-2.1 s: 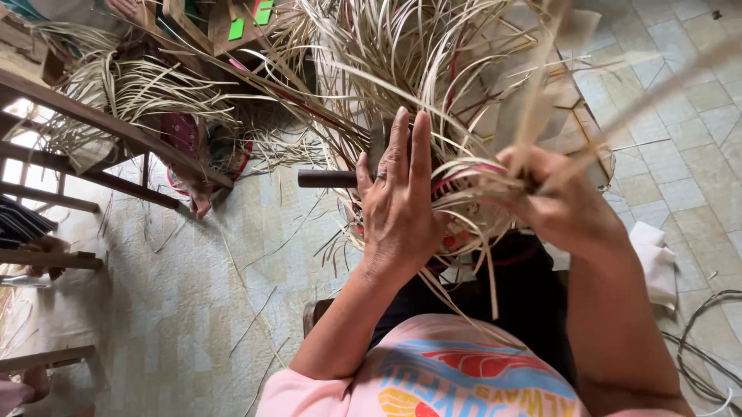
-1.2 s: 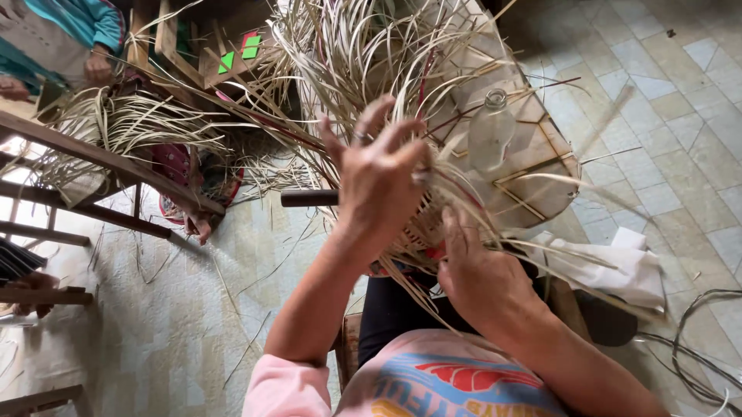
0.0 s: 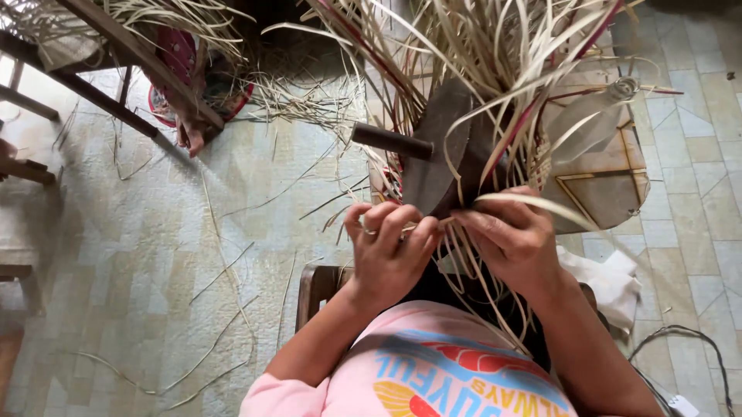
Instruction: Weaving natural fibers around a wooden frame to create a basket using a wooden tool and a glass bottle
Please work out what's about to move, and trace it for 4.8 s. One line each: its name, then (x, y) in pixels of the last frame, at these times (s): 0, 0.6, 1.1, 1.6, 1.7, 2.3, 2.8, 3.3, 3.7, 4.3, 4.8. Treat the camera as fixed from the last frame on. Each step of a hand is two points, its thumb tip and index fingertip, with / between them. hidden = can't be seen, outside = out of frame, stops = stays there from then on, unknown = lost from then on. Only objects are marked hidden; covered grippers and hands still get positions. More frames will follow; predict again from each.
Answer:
partly woven fiber basket on a round wooden mold: (464, 151) (456, 152) (456, 152) (455, 151) (455, 152) (466, 159) (476, 167) (470, 162) (471, 160) (457, 154) (452, 153)
left hand: (436, 228)/(435, 223) (429, 229)/(423, 230) (429, 234)/(421, 239) (387, 226)/(385, 225) (359, 221)/(359, 219) (483, 287)/(504, 273) (494, 122)/(506, 99) (486, 227)/(428, 168) (479, 218)/(426, 231) (484, 225)/(482, 223) (451, 227)/(441, 228)
right hand: (464, 214)/(457, 217) (461, 215)/(455, 217) (457, 213)/(453, 212) (457, 212)/(456, 213) (457, 212)/(458, 213) (532, 201)/(527, 201) (539, 191)/(535, 167) (521, 175)/(529, 170) (403, 354)/(405, 346) (514, 195)/(511, 183) (518, 192)/(512, 188)

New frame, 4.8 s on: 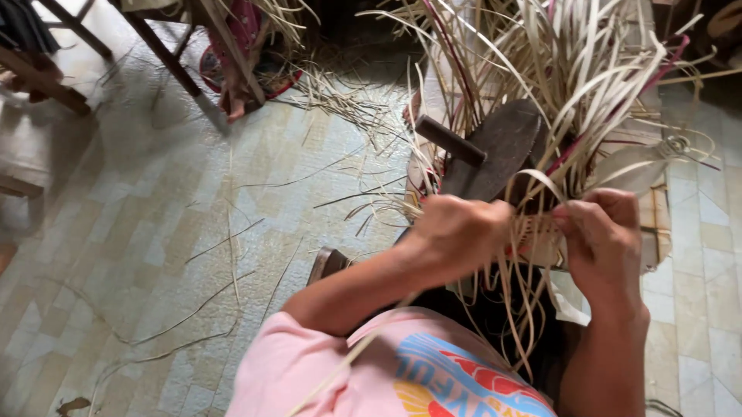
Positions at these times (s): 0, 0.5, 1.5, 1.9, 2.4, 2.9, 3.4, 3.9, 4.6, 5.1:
left hand: (494, 233)/(484, 232) (317, 125)/(339, 98) (509, 220)/(488, 227) (501, 220)/(477, 232) (495, 219)/(477, 227) (498, 219)/(474, 228) (496, 218)/(468, 227) (495, 225)/(471, 226) stops
right hand: (565, 216)/(561, 210) (547, 221)/(552, 212) (575, 223)/(592, 197) (576, 226)/(586, 200) (510, 215)/(513, 196) (513, 203)/(507, 208) (523, 236)/(515, 237) (517, 265)/(519, 258) (518, 205)/(516, 207) (499, 246)/(502, 257)

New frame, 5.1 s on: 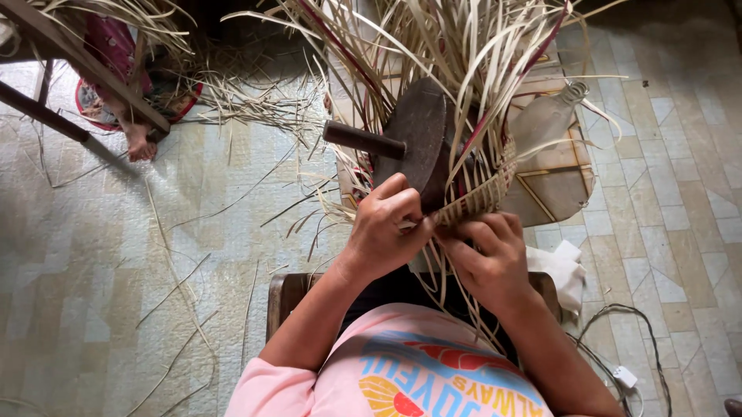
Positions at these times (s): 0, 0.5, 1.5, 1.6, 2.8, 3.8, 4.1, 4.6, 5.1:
left hand: (434, 213)/(408, 222) (438, 211)/(411, 222) (437, 208)/(405, 224) (435, 207)/(405, 224) (446, 211)/(408, 223) (445, 202)/(407, 223) (445, 202)/(407, 223) (445, 200)/(404, 222) (458, 200)/(411, 223)
right hand: (441, 236)/(447, 246) (453, 228)/(451, 226) (480, 227)/(500, 220) (477, 213)/(481, 203) (456, 274)/(449, 263) (497, 189)/(506, 177) (457, 164)/(446, 147) (471, 196)/(475, 188) (505, 241)/(522, 205)

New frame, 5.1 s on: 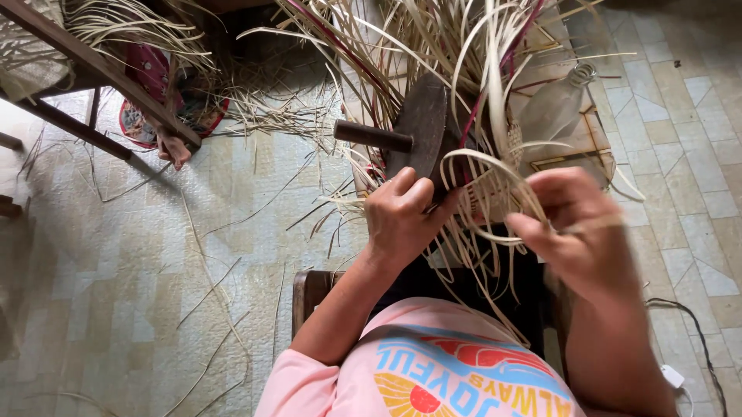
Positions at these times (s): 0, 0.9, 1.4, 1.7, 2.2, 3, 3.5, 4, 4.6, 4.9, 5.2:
left hand: (461, 188)/(417, 213) (461, 187)/(422, 205) (459, 186)/(417, 210) (459, 185)/(415, 210) (459, 184)/(418, 207) (446, 189)/(432, 98) (467, 186)/(462, 96) (464, 168)/(489, 116) (461, 186)/(470, 104) (465, 181)/(470, 104) (469, 184)/(477, 108)
right hand: (509, 225)/(525, 190) (498, 184)/(494, 174) (473, 163)/(470, 156) (464, 175)/(474, 169) (506, 197)/(498, 197) (478, 210)/(483, 203) (471, 153)/(471, 147) (474, 162)/(473, 138) (488, 227)/(494, 207) (516, 199)/(526, 190) (484, 200)/(488, 199)

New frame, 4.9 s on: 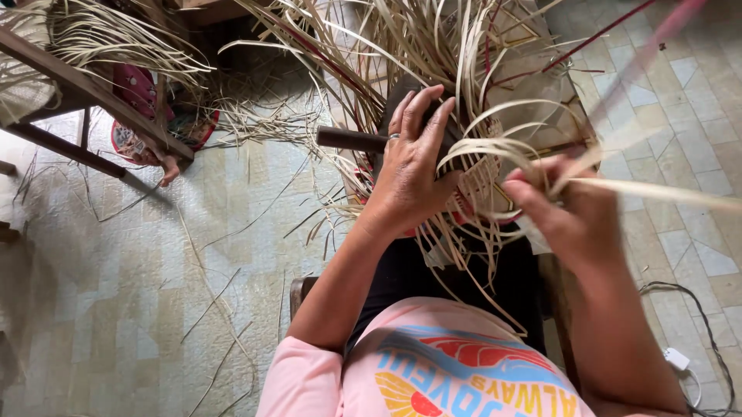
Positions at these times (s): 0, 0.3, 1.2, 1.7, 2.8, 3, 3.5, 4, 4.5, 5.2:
left hand: (456, 179)/(455, 102) (460, 182)/(462, 106) (448, 177)/(475, 111) (462, 169)/(458, 81) (459, 169)/(461, 83) (462, 169)/(458, 90) (466, 162)/(491, 95) (457, 166)/(461, 88) (464, 181)/(464, 87) (475, 160)/(454, 79)
right hand: (508, 195)/(517, 185) (476, 198)/(480, 196) (488, 173)/(491, 153) (471, 147)/(469, 131) (489, 181)/(482, 182) (478, 151)/(479, 164) (488, 149)/(482, 142) (500, 202)/(504, 206) (488, 197)/(487, 191) (500, 143)/(498, 130)

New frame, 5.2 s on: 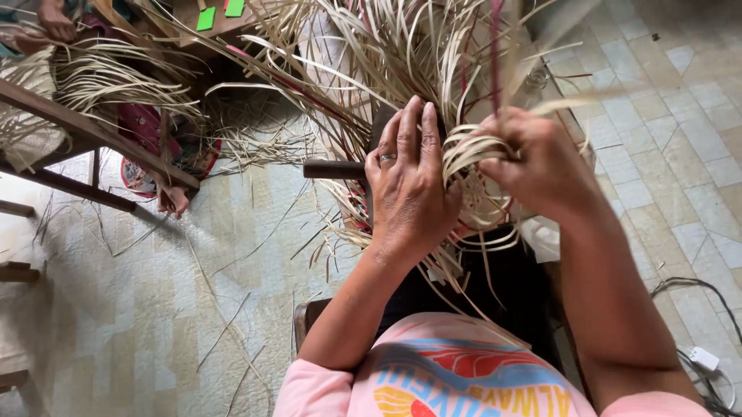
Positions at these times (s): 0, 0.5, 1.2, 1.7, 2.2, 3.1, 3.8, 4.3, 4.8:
left hand: (458, 182)/(428, 108) (452, 179)/(460, 88) (460, 186)/(421, 103) (460, 182)/(427, 108) (449, 187)/(454, 111) (464, 178)/(465, 122) (460, 196)/(455, 115) (440, 171)/(475, 113) (312, 68)/(298, 57)
right hand: (481, 166)/(478, 152) (455, 161)/(458, 158) (467, 164)/(458, 159) (472, 224)/(475, 230) (484, 207)/(475, 192) (470, 182)/(476, 161) (500, 205)/(502, 190) (520, 332)/(489, 291) (507, 229)/(501, 229)

